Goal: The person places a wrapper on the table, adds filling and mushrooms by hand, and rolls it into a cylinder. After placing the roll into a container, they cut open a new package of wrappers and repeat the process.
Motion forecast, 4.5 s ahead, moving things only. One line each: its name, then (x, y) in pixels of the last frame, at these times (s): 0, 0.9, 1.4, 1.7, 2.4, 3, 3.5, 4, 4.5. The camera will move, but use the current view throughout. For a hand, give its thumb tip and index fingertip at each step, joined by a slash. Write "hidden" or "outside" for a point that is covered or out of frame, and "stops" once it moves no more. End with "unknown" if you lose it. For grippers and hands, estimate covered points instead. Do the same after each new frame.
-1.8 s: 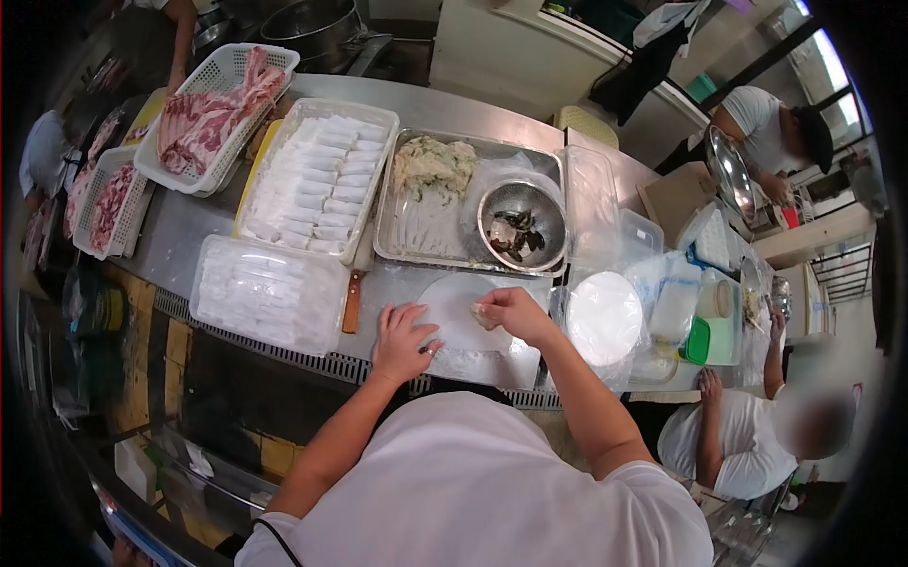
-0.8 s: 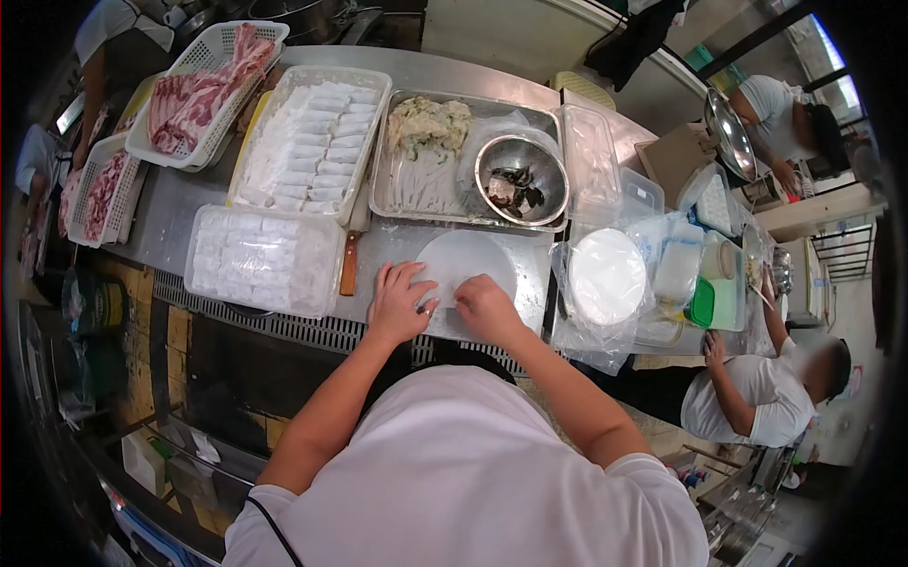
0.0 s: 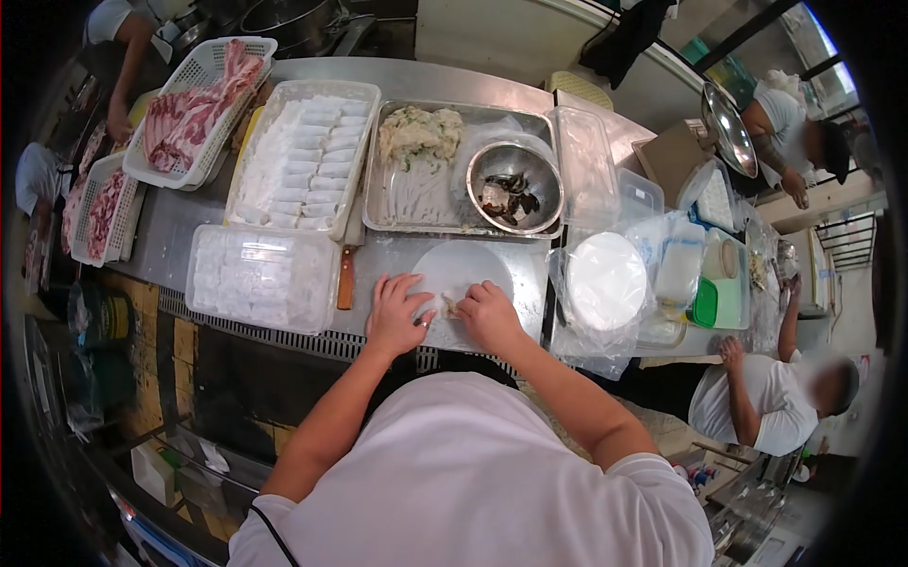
dark mushroom slice: hidden hidden hidden hidden (491, 188) (459, 306) stops
right hand: (462, 315)/(461, 309) (486, 312)/(484, 308) (482, 304)/(474, 299) (522, 209)/(517, 200) (496, 194)/(489, 193) (471, 310)/(464, 302) (473, 310)/(468, 303) (526, 192)/(528, 190) (526, 179)/(517, 179)

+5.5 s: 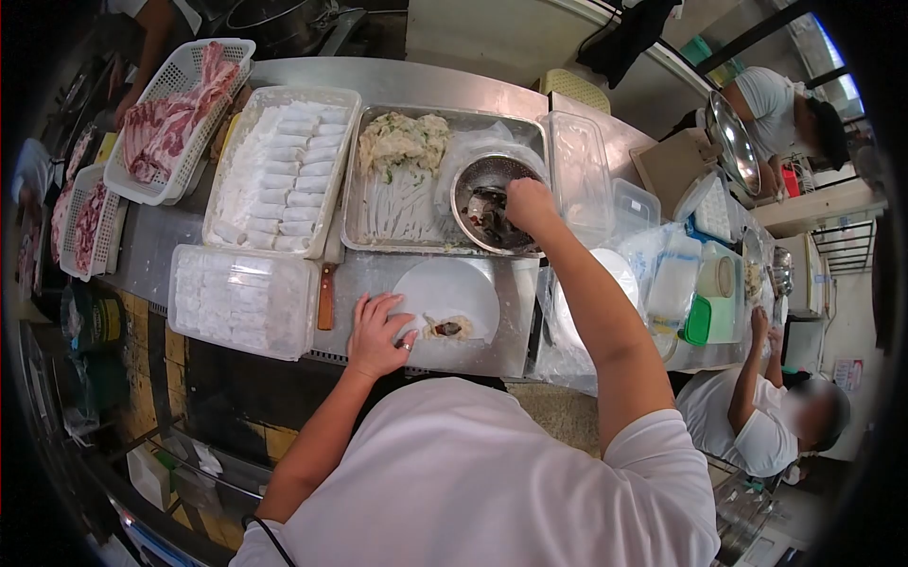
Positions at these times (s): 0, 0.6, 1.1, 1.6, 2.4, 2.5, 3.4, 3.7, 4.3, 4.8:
dark mushroom slice: hidden (509, 172) (530, 174) (549, 199) (496, 215) (497, 215) (445, 328) (443, 333) (450, 328) (450, 327)
left hand: (411, 336)/(409, 320) (411, 335)/(411, 319) (411, 335)/(411, 319) (411, 336)/(411, 320) (411, 336)/(409, 321) (411, 336)/(410, 320) (410, 336)/(409, 320) (409, 337)/(409, 320) (407, 318)/(395, 300) (411, 326)/(400, 326)
right hand: (513, 204)/(514, 199) (514, 166)/(506, 176) (528, 163)/(526, 172) (552, 202)/(548, 197) (495, 213)/(491, 216) (497, 206)/(494, 209) (456, 330)/(456, 328) (450, 339)/(450, 334) (490, 316)/(494, 306) (478, 329)/(481, 333)

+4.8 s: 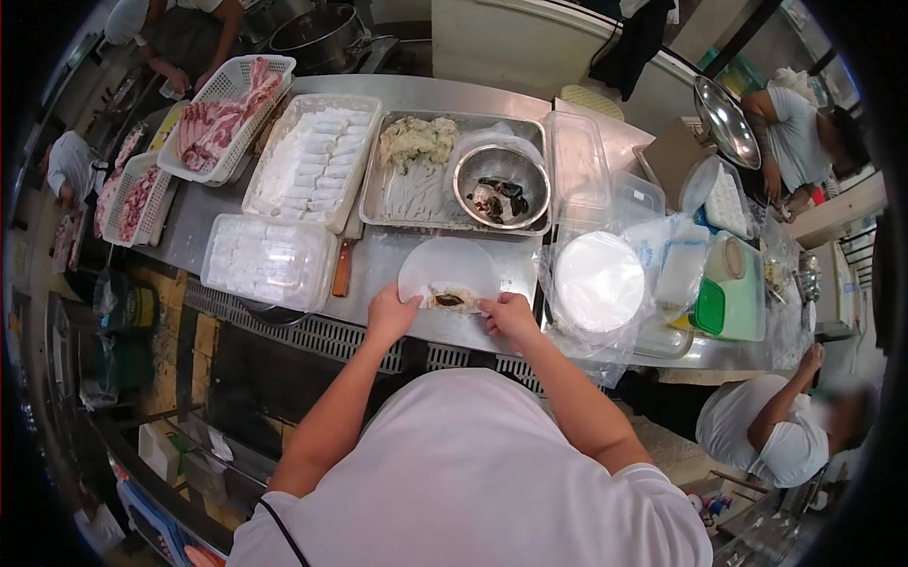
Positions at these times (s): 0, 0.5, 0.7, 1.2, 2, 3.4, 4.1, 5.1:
round white wrapper: (450, 278) (452, 274) (453, 272) (451, 276) (458, 302) (454, 301) (450, 307) (463, 311)
left hand: (416, 296)/(407, 298) (445, 310)/(445, 302) (446, 314)/(450, 301) (437, 328)/(449, 287) (447, 318)/(448, 317) (447, 322)/(455, 303) (448, 322)/(453, 306) (451, 316)/(459, 300)
right hand: (479, 303)/(482, 309) (471, 303)/(474, 305) (464, 300)/(467, 296) (453, 322)/(451, 293) (462, 328)/(463, 308) (447, 285)/(460, 259) (368, 239)/(367, 219) (481, 326)/(472, 299)

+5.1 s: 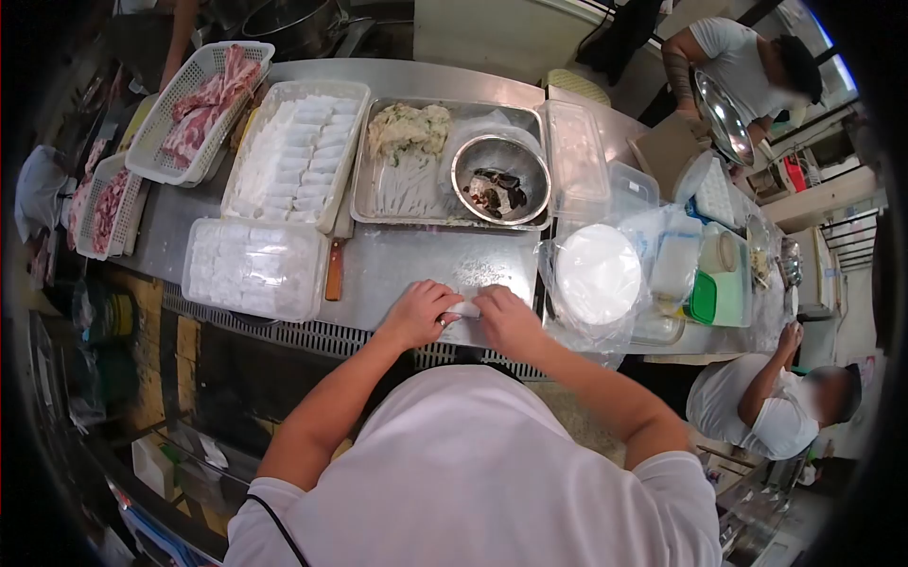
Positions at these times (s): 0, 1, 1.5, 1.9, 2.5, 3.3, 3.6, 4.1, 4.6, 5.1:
round white wrapper: (464, 309) (450, 279) (279, 171) (252, 194) hidden hidden hidden hidden hidden hidden
left hand: (454, 317)/(462, 299) (409, 288)/(400, 266) (403, 294)/(392, 273) (401, 294)/(388, 273) (404, 296)/(393, 273) (458, 313)/(455, 289) stops
right hand: (486, 325)/(476, 299) (454, 292)/(451, 267) (276, 182)/(279, 172) (250, 196)/(249, 195) (418, 295)/(413, 281) (573, 314)/(585, 294) (580, 311)/(584, 304) (571, 313)/(572, 311) (576, 313)/(579, 305) (564, 309)/(567, 303)

